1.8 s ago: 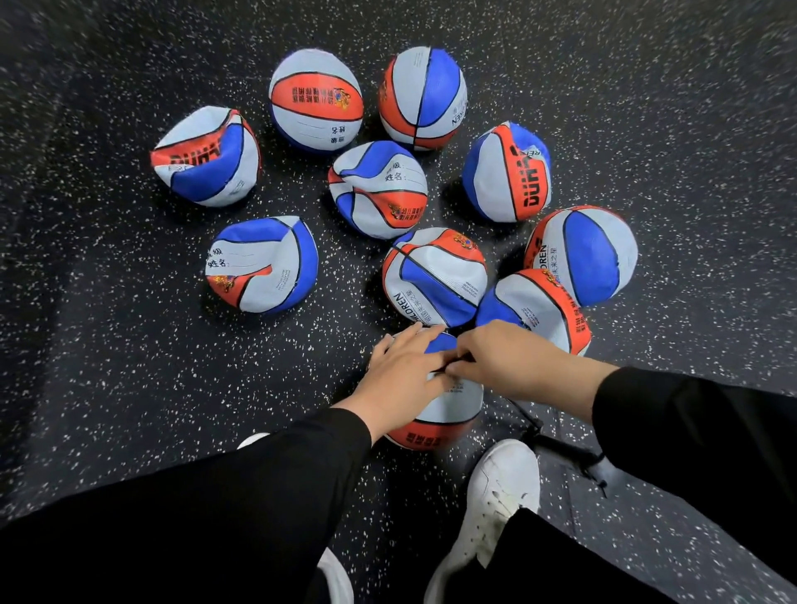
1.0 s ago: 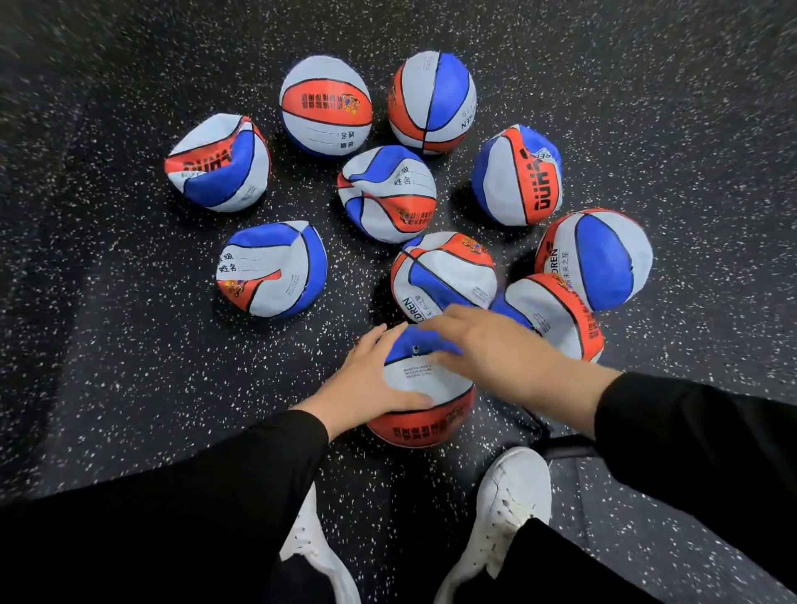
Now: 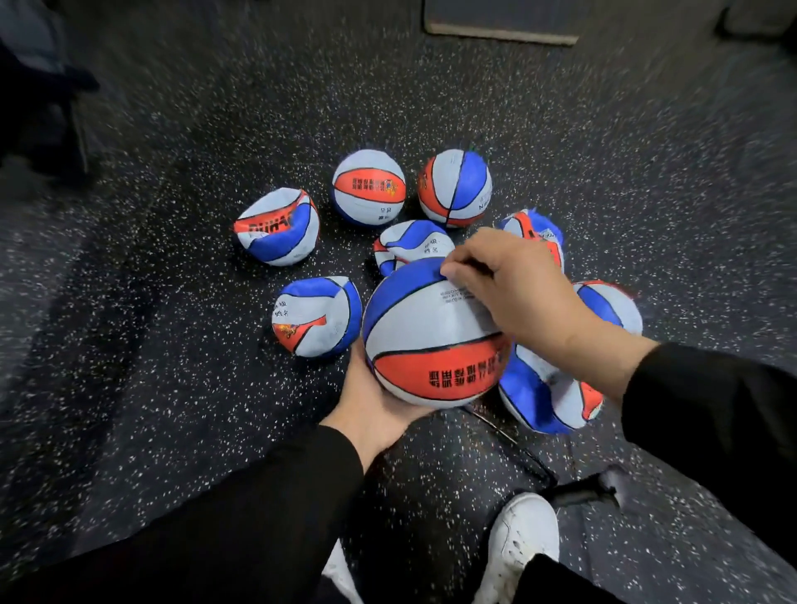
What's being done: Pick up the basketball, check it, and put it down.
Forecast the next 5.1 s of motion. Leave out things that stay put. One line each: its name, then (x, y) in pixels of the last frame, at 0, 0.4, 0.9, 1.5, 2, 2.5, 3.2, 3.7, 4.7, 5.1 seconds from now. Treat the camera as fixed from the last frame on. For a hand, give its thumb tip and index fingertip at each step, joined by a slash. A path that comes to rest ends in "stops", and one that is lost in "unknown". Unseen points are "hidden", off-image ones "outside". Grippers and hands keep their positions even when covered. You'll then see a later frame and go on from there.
inflated red, white and blue basketball: (437, 331) (389, 271) (307, 196) (299, 201) (309, 195) (301, 187) (346, 224) (332, 210) (313, 200) (285, 136)
thin metal inflation needle: hidden hidden (475, 132) (438, 130) (455, 121) (458, 134) (530, 77) (588, 30) hidden hidden
left hand: (375, 319)/(425, 328) (254, 219)/(352, 258) (126, 145)/(241, 143) (102, 123)/(234, 130) (109, 122)/(245, 124) (87, 100)/(237, 115) (152, 114)/(310, 154) (181, 168)/(296, 178) (240, 170)/(270, 187) (255, 116)/(247, 124)
right hand: (449, 266)/(449, 270) (468, 138)/(481, 173) (491, 121)/(460, 115) (465, 117)/(423, 111) (474, 116)/(459, 124) (464, 123)/(482, 163) (501, 117)/(568, 203) (659, 8)/(546, 99) (379, 161)/(354, 155) (326, 103)/(319, 126)

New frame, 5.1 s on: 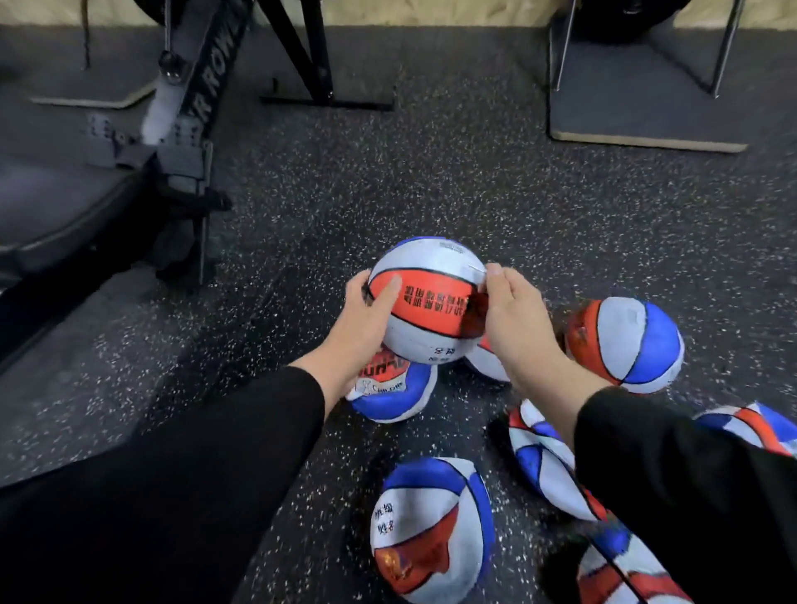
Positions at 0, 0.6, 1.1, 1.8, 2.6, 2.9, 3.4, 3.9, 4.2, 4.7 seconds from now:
inflated red, white and blue basketball: (430, 300) (419, 286) (421, 289) (431, 275) stops
deflated red, white and blue basketball: (431, 529) (431, 529) (431, 529) (431, 529) (431, 529) (431, 529) (430, 511) (446, 485) (604, 496) outside
thin metal inflation needle: hidden (435, 261) (439, 260) outside outside outside hidden hidden hidden hidden
left hand: (396, 277)/(381, 275) (400, 275)/(390, 263) (405, 272)/(400, 254) (728, 566)/(725, 494) outside (454, 579)/(417, 530) (388, 514)/(353, 522) (423, 543)/(399, 504) outside/(503, 459) unknown
right hand: (493, 269)/(483, 299) (444, 257)/(438, 277) (450, 251)/(449, 275) outside outside outside (496, 557)/(496, 582) (539, 558)/(531, 596) outside unknown

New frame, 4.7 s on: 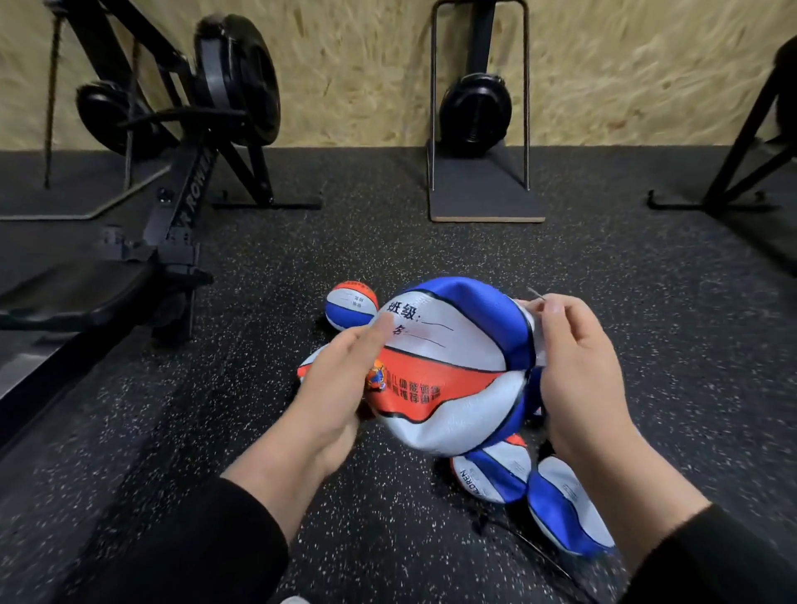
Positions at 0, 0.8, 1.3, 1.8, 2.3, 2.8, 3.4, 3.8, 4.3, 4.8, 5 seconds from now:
deflated red, white and blue basketball: (451, 365) (457, 345) (477, 341) (448, 356) (424, 339) (415, 342) (408, 350) (415, 364) (424, 375) (416, 379) (417, 380)
thin metal inflation needle: (536, 294) (545, 294) (564, 298) (506, 299) (456, 299) (443, 313) (446, 333) (443, 333) (448, 328) (436, 331) (431, 337)
left hand: (397, 310)/(403, 329) (406, 317)/(402, 310) (452, 353)/(430, 334) (447, 350)/(440, 346) (423, 350)/(405, 353) (422, 348)/(396, 357) (422, 365)/(404, 346) (427, 365)/(404, 368) (428, 357)/(412, 358) stops
right hand: (549, 301)/(521, 310) (559, 305)/(536, 309) (567, 321)/(551, 315) (518, 302)/(499, 318) (474, 319)/(463, 306) (463, 325)/(451, 317) (456, 335)/(441, 335) (452, 339)/(437, 335) (459, 331)/(443, 318) (443, 336)/(441, 341) (439, 341)/(439, 347)

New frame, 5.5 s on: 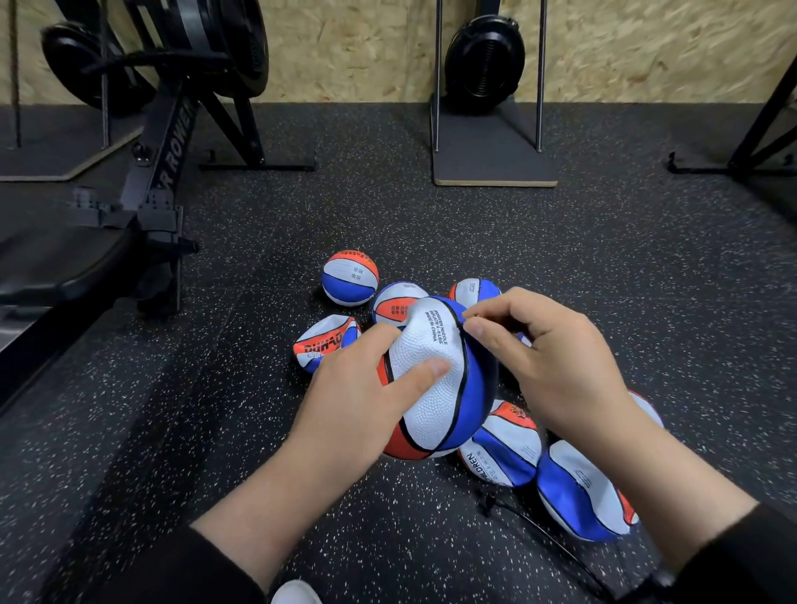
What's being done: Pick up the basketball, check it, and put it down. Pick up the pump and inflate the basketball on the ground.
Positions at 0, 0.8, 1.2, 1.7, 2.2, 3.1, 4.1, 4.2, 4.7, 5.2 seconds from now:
deflated red, white and blue basketball: (435, 376) (419, 494) (425, 512) (440, 509) (484, 527) (501, 545) (495, 556) (494, 556) (498, 561) (495, 552)
black air pump with hose: (648, 590) (648, 590) (648, 590) (612, 515) (639, 572) (656, 578) (676, 581) (677, 583) (676, 590) (671, 601)
thin metal inflation needle: (463, 324) (551, 504) (551, 504) (551, 504) (551, 504) (551, 504) (551, 504) (551, 504) (551, 504) hidden
left hand: (442, 355)/(420, 362) (432, 475)/(410, 464) (436, 491)/(418, 477) (451, 492)/(433, 471) (492, 507)/(471, 513) (515, 523)/(494, 526) (510, 520)/(487, 527) (509, 520)/(485, 528) (514, 518)/(484, 525) (512, 513)/(486, 518)
right hand: (468, 326)/(465, 328) (513, 490)/(521, 496) (498, 510)/(498, 497) (518, 488)/(508, 481) (554, 491)/(535, 498) (544, 498)/(549, 487) (533, 505)/(532, 480) (532, 506)/(531, 480) (530, 516)/(538, 479) (534, 512)/(554, 528)

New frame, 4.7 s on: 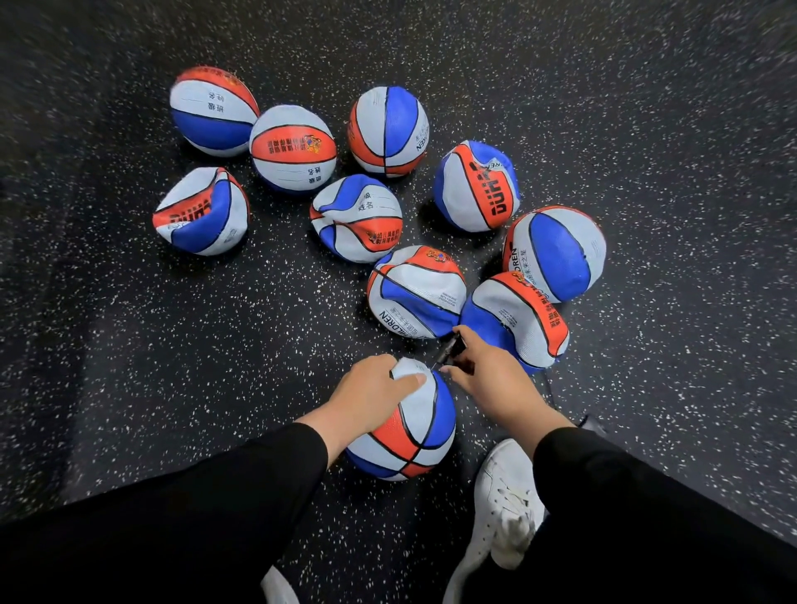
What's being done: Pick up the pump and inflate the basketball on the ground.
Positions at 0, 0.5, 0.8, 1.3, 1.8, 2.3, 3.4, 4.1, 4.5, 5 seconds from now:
deflated red, white and blue basketball: (402, 420) (399, 411) (395, 407) (395, 404) (396, 397) (399, 392) (425, 392) stops
black air pump with hose: (583, 428) (579, 436) (579, 432) (581, 431) (571, 429) (561, 434) (585, 431) (560, 428) (554, 427) (552, 432)
left hand: (421, 373)/(386, 387) (419, 368)/(387, 380) (416, 372)/(386, 379) (414, 375)/(393, 380) (414, 379)/(403, 364) (412, 371)/(400, 346) (417, 377)/(416, 335) (418, 376)/(417, 335) (415, 377)/(414, 335) (412, 383)/(408, 342)
right hand: (442, 367)/(455, 326) (447, 362)/(469, 374) (443, 361)/(451, 364) (443, 362)/(448, 365) (437, 368)/(448, 375) (468, 319)/(472, 309) (585, 369)/(594, 380) (559, 387)/(568, 407) (554, 403)/(567, 422) (549, 413)/(566, 427)

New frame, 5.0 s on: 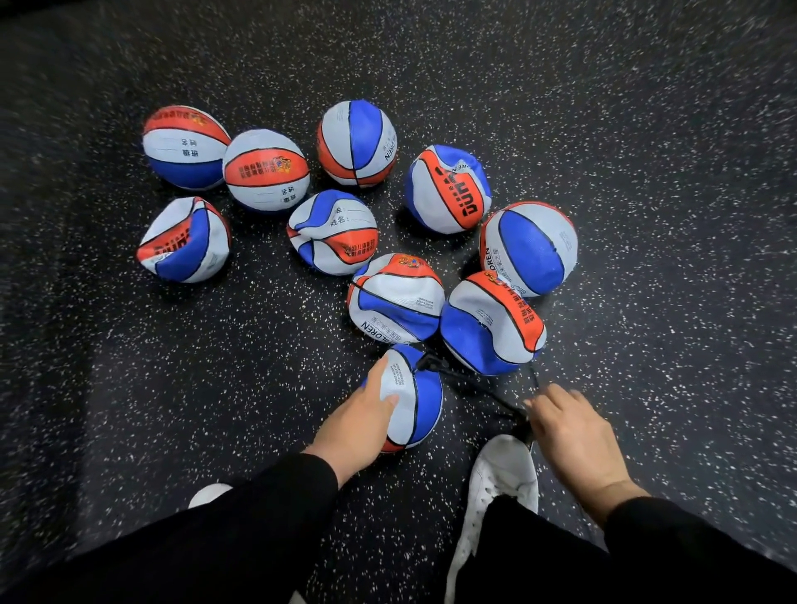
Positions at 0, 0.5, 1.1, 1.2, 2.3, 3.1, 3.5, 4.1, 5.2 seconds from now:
left hand: (392, 391)/(386, 351) (403, 395)/(411, 352) (417, 376)/(416, 351) (417, 368)/(419, 353) (420, 371)/(422, 369) (418, 377)/(421, 379) (415, 372)/(419, 375) (415, 369)/(418, 367) (419, 420)/(402, 348)
right hand: (528, 409)/(546, 421) (539, 405)/(546, 385) (435, 368)/(443, 360) (433, 366)/(450, 370) (436, 353)/(440, 367) (431, 361)/(430, 372) (442, 346)/(427, 364) (444, 353)/(443, 358) (524, 393)/(537, 416)

